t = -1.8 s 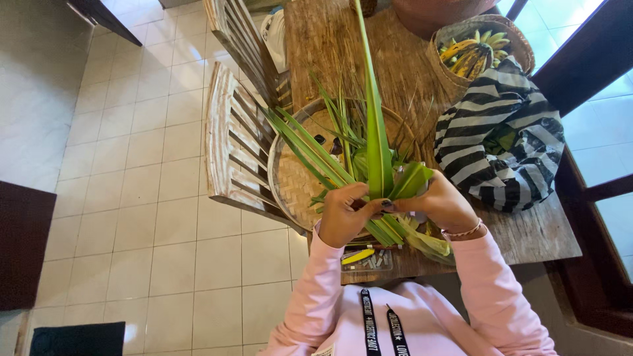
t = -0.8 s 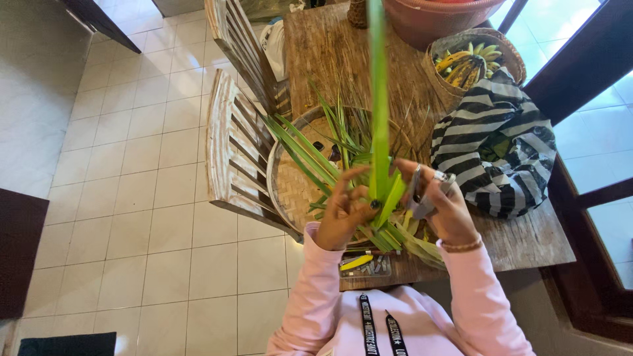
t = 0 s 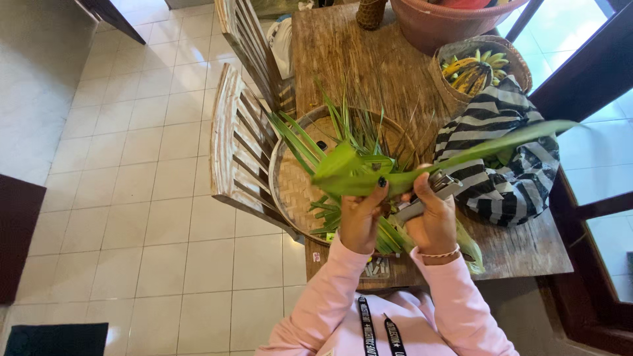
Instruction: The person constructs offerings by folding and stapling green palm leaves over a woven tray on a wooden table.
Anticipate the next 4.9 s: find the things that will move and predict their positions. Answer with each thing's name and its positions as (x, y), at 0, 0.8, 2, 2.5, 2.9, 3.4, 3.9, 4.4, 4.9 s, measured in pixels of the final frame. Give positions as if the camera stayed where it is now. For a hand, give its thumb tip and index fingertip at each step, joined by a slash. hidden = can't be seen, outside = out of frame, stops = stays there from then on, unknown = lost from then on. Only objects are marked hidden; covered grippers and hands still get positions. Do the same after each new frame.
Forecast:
small grey metal stapler: (427, 196) (427, 205) (441, 202) (451, 198) (445, 207) (420, 216) (428, 220) (436, 233) (403, 240)
green palm leaf: (364, 174) (380, 180) (382, 173) (394, 178) (400, 181) (400, 184) (421, 191) (409, 207) (392, 205)
left hand: (381, 185)/(375, 175) (389, 219)/(390, 196) (391, 190)/(383, 166) (395, 198)/(390, 174) (402, 200)/(399, 186) (402, 198)/(398, 180) (422, 201)/(419, 187) (400, 209)/(393, 194) (383, 209)/(374, 199)
right hand: (419, 175)/(420, 173) (431, 210)/(413, 189) (431, 183)/(435, 175) (420, 198)/(423, 190) (411, 208)/(422, 200) (417, 220)/(412, 207) (424, 221)/(417, 207) (423, 241)/(427, 246) (400, 244)/(405, 237)

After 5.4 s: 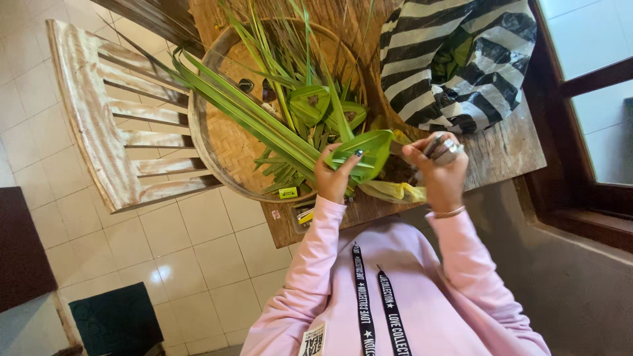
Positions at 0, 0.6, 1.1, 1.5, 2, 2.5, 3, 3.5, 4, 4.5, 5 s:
small grey metal stapler: (442, 149) (404, 159) (377, 149) (371, 163) (351, 175) (338, 166) (354, 166) (365, 176) (342, 209) (336, 205) (358, 165)
green palm leaf: (361, 153) (358, 151) (358, 141) (305, 126) stops
green palm leaf: hidden hidden hidden hidden hidden (291, 144) (279, 130) (309, 148) (280, 174) (280, 185) (303, 160)
small brown dried leaf packet: (398, 148) (364, 133) (339, 121) (321, 113) (321, 113) (321, 113) (321, 113) hidden hidden hidden hidden
left hand: (356, 155)/(347, 145) (351, 153)/(342, 144) (358, 146)/(350, 135) (310, 128)/(284, 125) (324, 167)/(319, 155) (318, 167)/(312, 158) (313, 165)/(305, 142) (326, 178)/(311, 161) (298, 191)/(280, 183) (290, 197)/(286, 184) (306, 195)/(299, 199)
right hand: (404, 154)/(418, 149) (401, 153)/(404, 147) (373, 152)/(370, 143) (364, 146)/(360, 151) (342, 158)/(337, 165) (328, 173)/(335, 160) (330, 182)/(337, 166) (342, 211)/(345, 178) (336, 200)/(349, 167) (314, 212)/(323, 199) (320, 197)/(329, 168)

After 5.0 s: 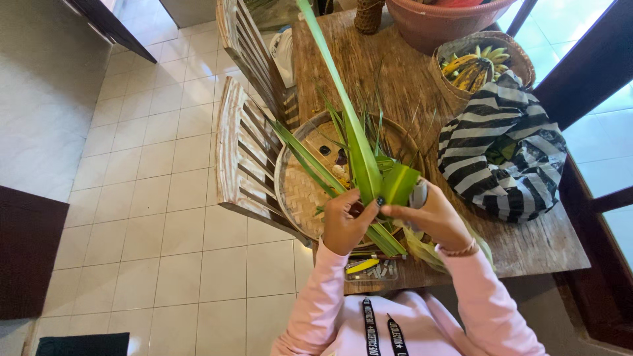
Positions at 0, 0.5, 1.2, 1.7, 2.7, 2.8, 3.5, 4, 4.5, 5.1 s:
small grey metal stapler: (419, 194) (399, 214) (427, 207) (446, 179) (421, 205) (424, 206) (414, 213) (453, 190) (442, 199) (440, 209)
green palm leaf: (381, 181) (384, 185) (382, 192) (370, 196) (376, 182) (378, 180) (378, 186) (398, 204) (380, 187) (392, 182)
left hand: (380, 204)/(373, 208) (374, 207)/(371, 203) (367, 200)/(344, 154) (329, 210)/(380, 191) (387, 213)/(381, 203) (389, 226)/(381, 205) (383, 233)/(385, 207) (393, 277)/(396, 200) (404, 204)/(389, 177) (393, 201)/(384, 179)
right hand: (388, 212)/(393, 197) (385, 223)/(383, 202) (419, 205)/(397, 187) (429, 166)/(435, 157) (390, 214)/(391, 205) (395, 211)/(397, 207) (405, 218)/(395, 206) (435, 177)/(437, 173) (426, 177)/(428, 176) (428, 196)/(427, 190)

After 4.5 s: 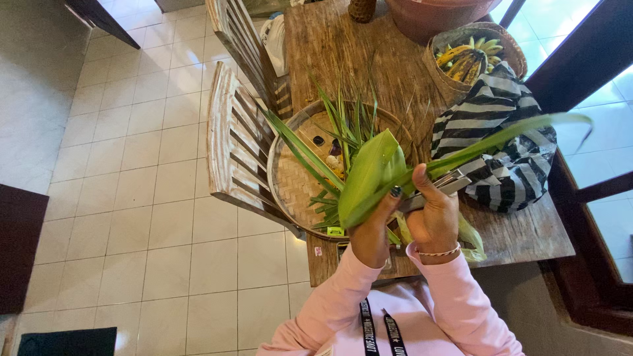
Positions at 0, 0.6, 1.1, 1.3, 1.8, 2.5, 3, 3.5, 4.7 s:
small grey metal stapler: (437, 190) (435, 200) (430, 196) (430, 197) (417, 205) (443, 223) (440, 232) (469, 210) (428, 183)
green palm leaf: (376, 178) (388, 173) (391, 178) (383, 174) (398, 175) (412, 192) (416, 195) (410, 193) (409, 160)
left hand: (400, 195)/(385, 168) (389, 192)/(380, 169) (391, 192)/(387, 179) (390, 188)/(382, 172) (402, 193)/(395, 177) (402, 177)/(428, 177) (403, 200)/(395, 186) (400, 194)/(391, 185) (402, 170)/(390, 159)
right hand: (422, 168)/(424, 167) (424, 187)/(423, 181) (397, 205)/(414, 188) (403, 205)/(423, 191) (409, 205)/(407, 195) (441, 210)/(423, 213) (431, 242)/(448, 237) (441, 210)/(453, 210) (426, 169)/(417, 169)

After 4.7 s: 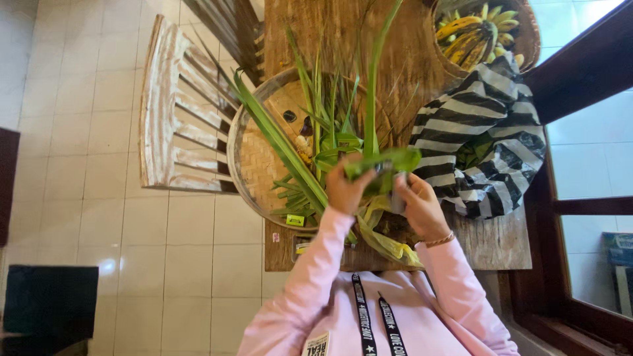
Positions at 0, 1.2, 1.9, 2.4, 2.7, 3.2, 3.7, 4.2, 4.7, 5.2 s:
small grey metal stapler: (400, 193) (325, 207) (347, 208) (356, 212) (359, 218) (340, 249) (367, 202) (348, 219) (379, 211) (362, 204)
green palm leaf: (382, 164) (337, 155) stops
green palm leaf: hidden (302, 170) (296, 159) (307, 177) (300, 193) (287, 203) (328, 190) (328, 191) (338, 206) (295, 185)
left hand: (375, 171)/(363, 155) (322, 199)/(315, 193) (314, 202)/(312, 180) (315, 206)/(312, 197) (307, 207)/(302, 188) (297, 208)/(288, 196) (320, 224)/(324, 224) (311, 219)/(307, 216) (315, 247)/(328, 196) (334, 198)/(327, 179)
right hand: (399, 178)/(390, 173) (322, 212)/(325, 198) (316, 215)/(328, 205) (323, 218)/(337, 208) (350, 216)/(348, 202) (325, 220)/(341, 224) (330, 232)/(337, 210) (329, 231)/(334, 208) (356, 206)/(359, 154) (342, 184)/(354, 175)

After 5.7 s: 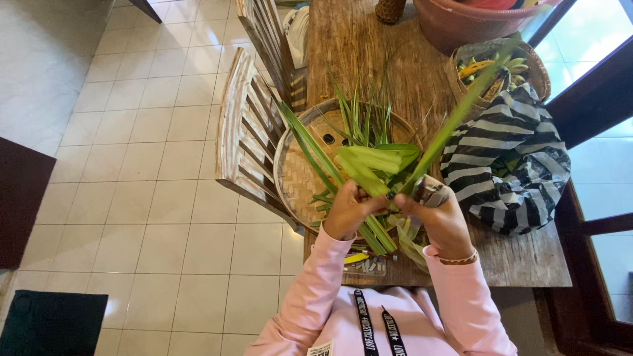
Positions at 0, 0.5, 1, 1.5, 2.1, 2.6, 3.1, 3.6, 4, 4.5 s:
small grey metal stapler: (430, 192) (431, 199) (415, 216) (459, 200) (442, 202) (432, 207) (407, 206) (404, 217) (429, 236) (436, 243)
green palm leaf: (376, 170) (386, 174) (394, 178) (404, 181) (396, 170) (396, 176) (391, 177) (393, 180) (400, 209) (406, 214)
left hand: (386, 193)/(386, 183) (390, 216)/(385, 182) (391, 218)/(393, 186) (390, 233)/(405, 195) (395, 194)/(387, 175) (391, 195)/(390, 182) (387, 193)/(384, 180) (386, 193)/(385, 179) (393, 211)/(386, 197) (404, 215)/(395, 207)
right hand: (401, 196)/(402, 188) (417, 200)/(415, 195) (400, 227)/(395, 209) (439, 185)/(448, 175) (435, 189)/(433, 184) (400, 205)/(411, 198) (398, 211)/(395, 194) (397, 207)/(386, 196) (425, 231)/(422, 242) (425, 250)/(440, 242)

